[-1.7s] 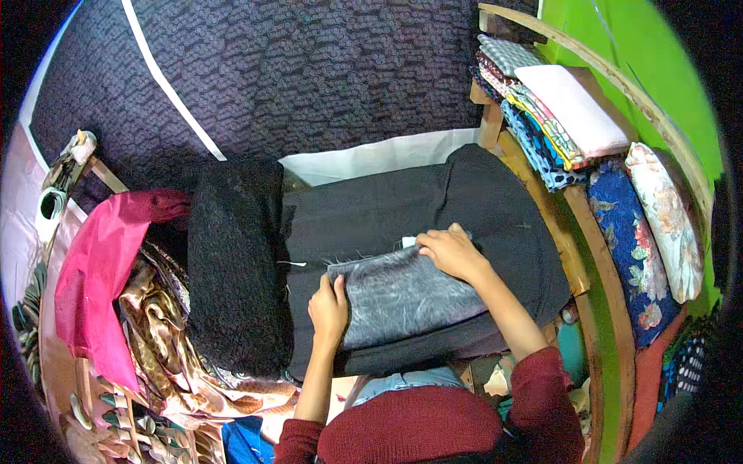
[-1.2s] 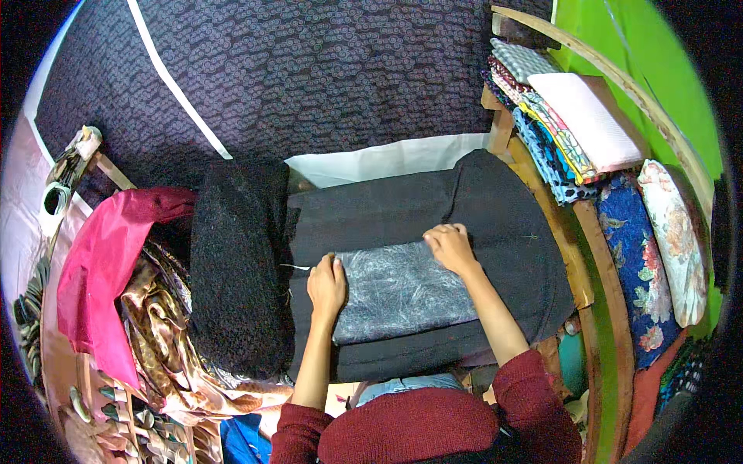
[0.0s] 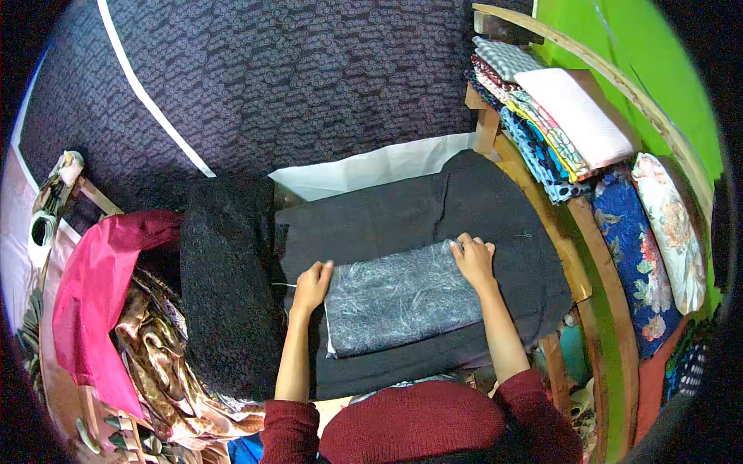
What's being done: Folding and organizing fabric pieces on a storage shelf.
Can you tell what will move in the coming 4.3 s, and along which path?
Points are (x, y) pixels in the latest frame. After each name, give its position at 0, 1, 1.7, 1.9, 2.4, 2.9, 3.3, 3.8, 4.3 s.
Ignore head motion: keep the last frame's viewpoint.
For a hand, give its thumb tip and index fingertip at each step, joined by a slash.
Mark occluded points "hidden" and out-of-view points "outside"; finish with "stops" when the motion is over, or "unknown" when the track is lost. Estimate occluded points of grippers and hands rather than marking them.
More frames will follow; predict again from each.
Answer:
gray marbled fabric: (398, 298) (403, 297) (405, 298) (404, 297) (412, 293) (420, 285) (401, 252) (374, 235) (397, 183)
left hand: (330, 265)/(324, 270) (336, 304)/(319, 299) (336, 298)/(327, 291) (337, 300)/(324, 279) (380, 292)/(361, 261) (398, 271)/(409, 258) (378, 239)/(389, 216) (346, 204)/(351, 198) (363, 214)/(364, 203)
right hand: (455, 243)/(461, 241) (474, 267)/(480, 260) (469, 258)/(474, 261) (473, 260)/(478, 260) (459, 266)/(458, 263) (456, 262)/(454, 255) (515, 241)/(451, 219) (406, 218)/(404, 203) (432, 211)/(430, 186)

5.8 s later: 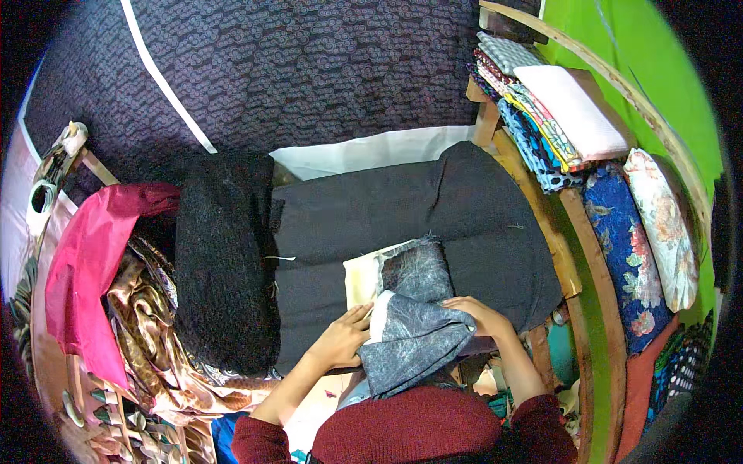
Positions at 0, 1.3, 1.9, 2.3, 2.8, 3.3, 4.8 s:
gray marbled fabric: (409, 319) (400, 278) (398, 279) (399, 278) (392, 278) (399, 290) (395, 287)
left hand: (364, 352)/(375, 331) (363, 271)/(354, 244) (364, 269)/(361, 248) (363, 271)/(357, 247) (365, 297)/(346, 274) (363, 323)/(347, 319) (368, 318)/(362, 324)
right hand: (452, 334)/(438, 311) (433, 245)/(444, 240) (417, 255)/(423, 229) (422, 255)/(425, 230) (427, 277)/(428, 254) (356, 271)/(346, 254) (331, 266)/(342, 267)

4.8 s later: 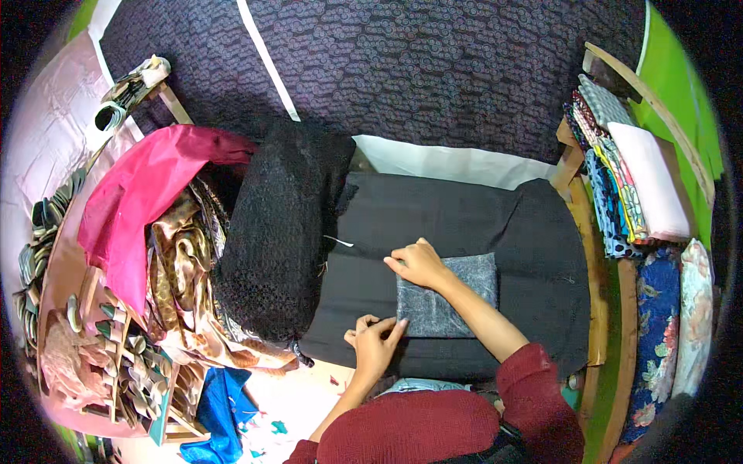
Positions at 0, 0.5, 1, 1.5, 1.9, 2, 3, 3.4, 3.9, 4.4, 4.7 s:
gray marbled fabric: (441, 302) (445, 301) (450, 294) (452, 296) (457, 293) (458, 292) (452, 291) (452, 290) (458, 301) (483, 339) (528, 282)
left hand: (406, 323)/(398, 328) (404, 313)/(397, 305) (409, 282)/(396, 266) (414, 264)/(414, 242) (430, 273)/(421, 249) (428, 271)/(419, 249) (402, 270)/(393, 256) (415, 274)/(394, 277) (425, 272)/(426, 271) (464, 277)/(467, 287) (498, 208)/(507, 187)
right hand: (387, 263)/(397, 266) (409, 248)/(411, 243) (498, 258)/(501, 258) (493, 256)/(494, 254) (493, 254)/(494, 252) (497, 253)/(498, 250) (511, 281)/(511, 274) (493, 268)/(504, 269) (510, 294)/(526, 290) (538, 356)/(557, 347) (598, 293)/(616, 287)

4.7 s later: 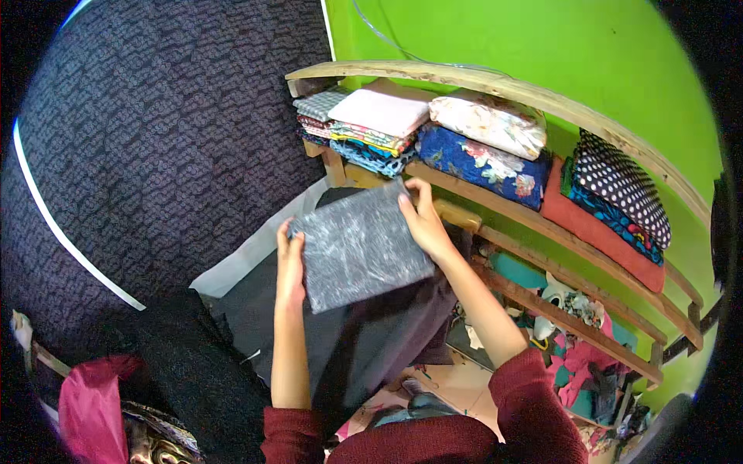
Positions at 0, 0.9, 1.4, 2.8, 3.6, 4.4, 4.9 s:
gray marbled fabric: (361, 245) (295, 109) (316, 107) (325, 114) (309, 103) (320, 99) (321, 102)
left hand: (300, 231)/(294, 217) (267, 121)/(259, 114) (290, 110)/(294, 103) (318, 112)/(311, 108) (301, 118)/(306, 107) (295, 117)/(297, 109) (293, 121)/(295, 114)
right hand: (400, 197)/(409, 183) (357, 71)/(342, 70) (372, 63)/(359, 55) (342, 105)/(339, 97) (315, 120)/(322, 110) (315, 126)/(311, 109) (314, 120)/(311, 110)

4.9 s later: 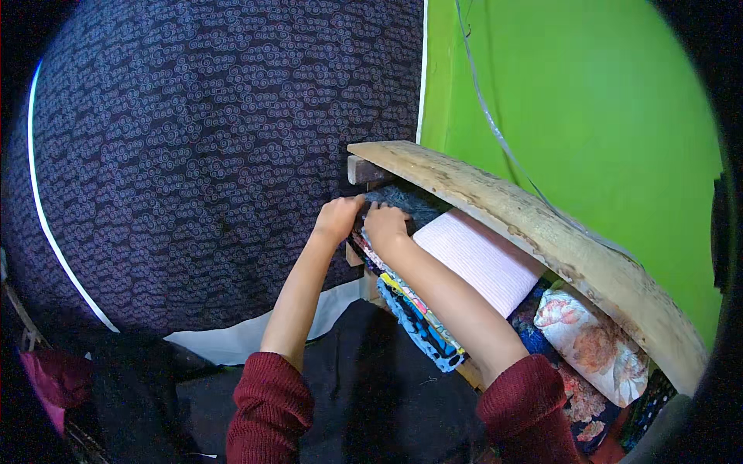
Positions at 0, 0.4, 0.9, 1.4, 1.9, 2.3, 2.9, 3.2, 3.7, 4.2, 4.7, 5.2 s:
gray marbled fabric: (397, 200) (391, 201) (389, 207) (400, 211) (385, 207) (383, 208) (385, 205) (389, 202) (377, 206) (409, 210) (385, 209) (395, 204)
left hand: (352, 211)/(358, 202) (354, 221)/(360, 200) (368, 208)/(369, 195) (379, 207)/(376, 195) (379, 225)/(363, 206) (355, 196)/(355, 209) (358, 192)/(354, 208) (366, 198)/(351, 201) (337, 199)/(328, 206) (404, 210)/(396, 196) (363, 212)/(357, 184) (282, 354)/(261, 312)
right hand: (380, 223)/(380, 205) (366, 227)/(373, 204) (377, 235)/(378, 203) (395, 195)/(387, 193) (387, 219)/(395, 202) (382, 219)/(392, 200) (371, 227)/(383, 203) (370, 231)/(384, 206) unknown

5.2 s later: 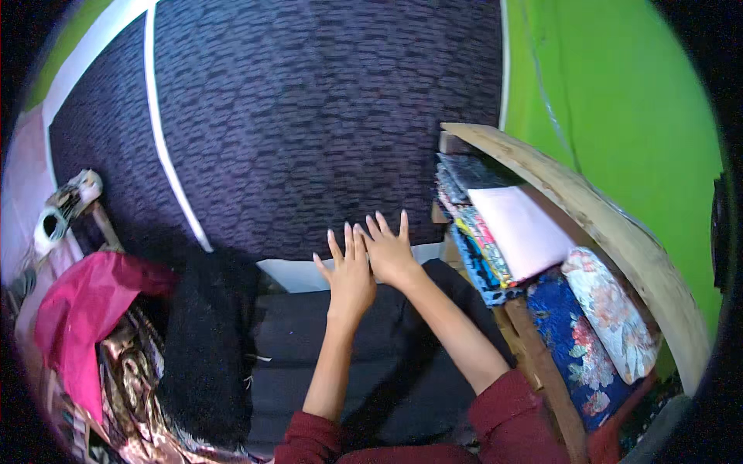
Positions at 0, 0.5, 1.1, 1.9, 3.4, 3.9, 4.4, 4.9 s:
pink satin fabric: (81, 305) (81, 305) (81, 305) (80, 330) (71, 300) (67, 317) (111, 336) (117, 330)
left hand: (363, 269)/(355, 231) (264, 384)/(242, 355) (223, 405)/(196, 385) (155, 406)/(128, 383) (48, 313)/(46, 295) (65, 363)/(45, 346) (69, 348)/(47, 342) (109, 354)/(107, 349)
right hand: (369, 253)/(361, 226) (267, 379)/(246, 356) (180, 372)/(169, 351) (115, 328)/(103, 317) (70, 293)/(56, 286) (79, 278)/(68, 277) (182, 342)/(170, 339) (216, 360)/(186, 352)

